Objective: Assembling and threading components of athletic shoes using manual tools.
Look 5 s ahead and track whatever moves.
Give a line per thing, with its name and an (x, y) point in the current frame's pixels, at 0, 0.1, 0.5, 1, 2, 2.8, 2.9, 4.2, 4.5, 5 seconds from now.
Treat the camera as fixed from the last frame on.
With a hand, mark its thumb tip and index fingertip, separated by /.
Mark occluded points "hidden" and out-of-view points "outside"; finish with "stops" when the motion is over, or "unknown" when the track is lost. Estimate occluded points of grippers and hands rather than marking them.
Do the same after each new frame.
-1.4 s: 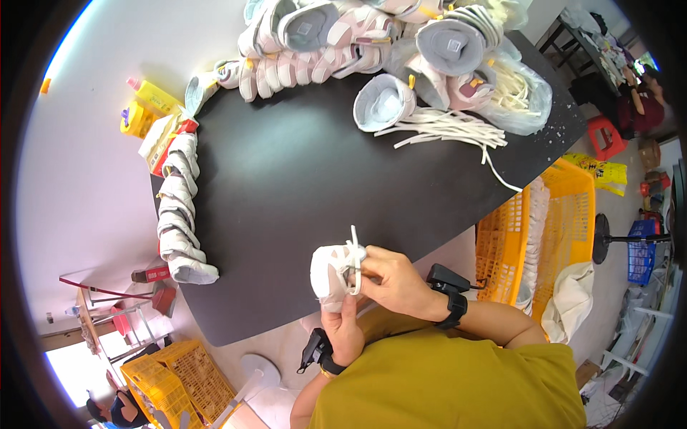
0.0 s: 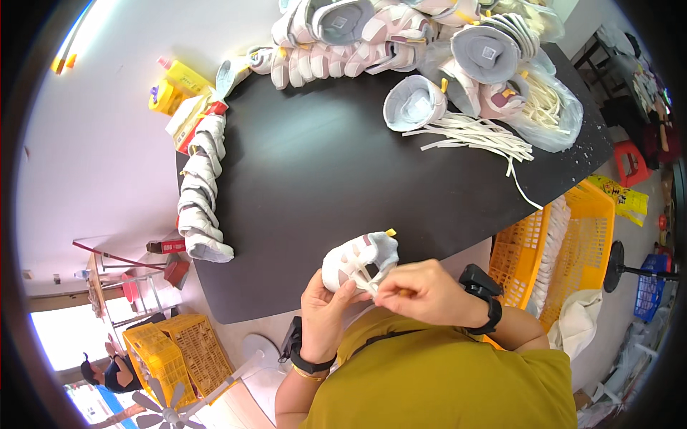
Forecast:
white and pink shoe upper: (359, 260) (360, 261) (356, 262) (350, 266) (348, 262) (345, 249) (347, 249) (373, 265) (382, 276) (375, 278)
white shoelace: (363, 282) (363, 288) (364, 289) (366, 300) (363, 292) (361, 277) (363, 277) (357, 282) (374, 287) (361, 247)
wooden-handled lacing awl: hidden (393, 298) (390, 297) (374, 292) (369, 284) hidden hidden (371, 227) (370, 251) (367, 216)
left hand: (350, 283)/(349, 264) (351, 287)/(349, 266) (353, 288)/(347, 266) (345, 287)/(337, 269) (344, 287)/(338, 274) (348, 274)/(346, 270) (349, 274)/(347, 270) (347, 296)/(352, 286) (354, 289)/(363, 284) (357, 289)/(353, 282)
right hand: (380, 302)/(381, 298) (380, 306)/(383, 300) (379, 305)/(384, 300) (387, 300)/(380, 289) (382, 291)/(380, 283) (371, 284)/(380, 281) (369, 283)/(377, 280) (360, 249)/(358, 247) (371, 276)/(365, 267) (358, 230)/(361, 232)

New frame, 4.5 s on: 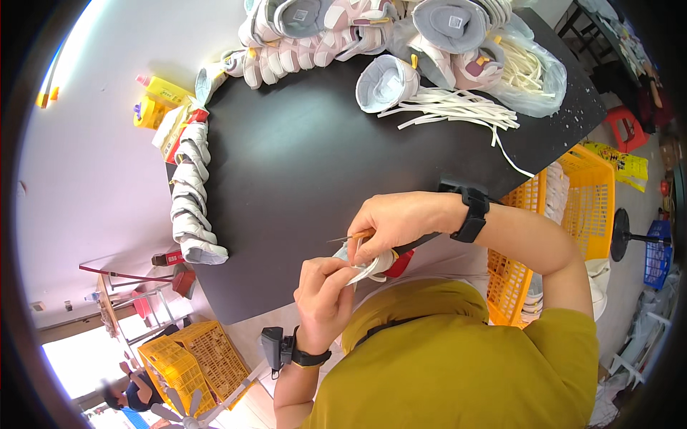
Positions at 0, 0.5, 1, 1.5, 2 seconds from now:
white and pink shoe upper: (370, 261) (366, 264) (344, 243) stops
white shoelace: (364, 272) (348, 234) (348, 263) hidden hidden
wooden-handled lacing awl: (356, 236) (351, 202) (374, 261) (365, 258) (364, 261)
left hand: (344, 277)/(351, 270) (349, 277)/(344, 269) (331, 258)/(336, 246) (338, 267)/(338, 254) (331, 266)/(339, 254)
right hand: (359, 262)/(354, 254) (342, 216)/(347, 218) (365, 261)/(362, 249) (353, 269)/(359, 268) (355, 272)/(362, 271)

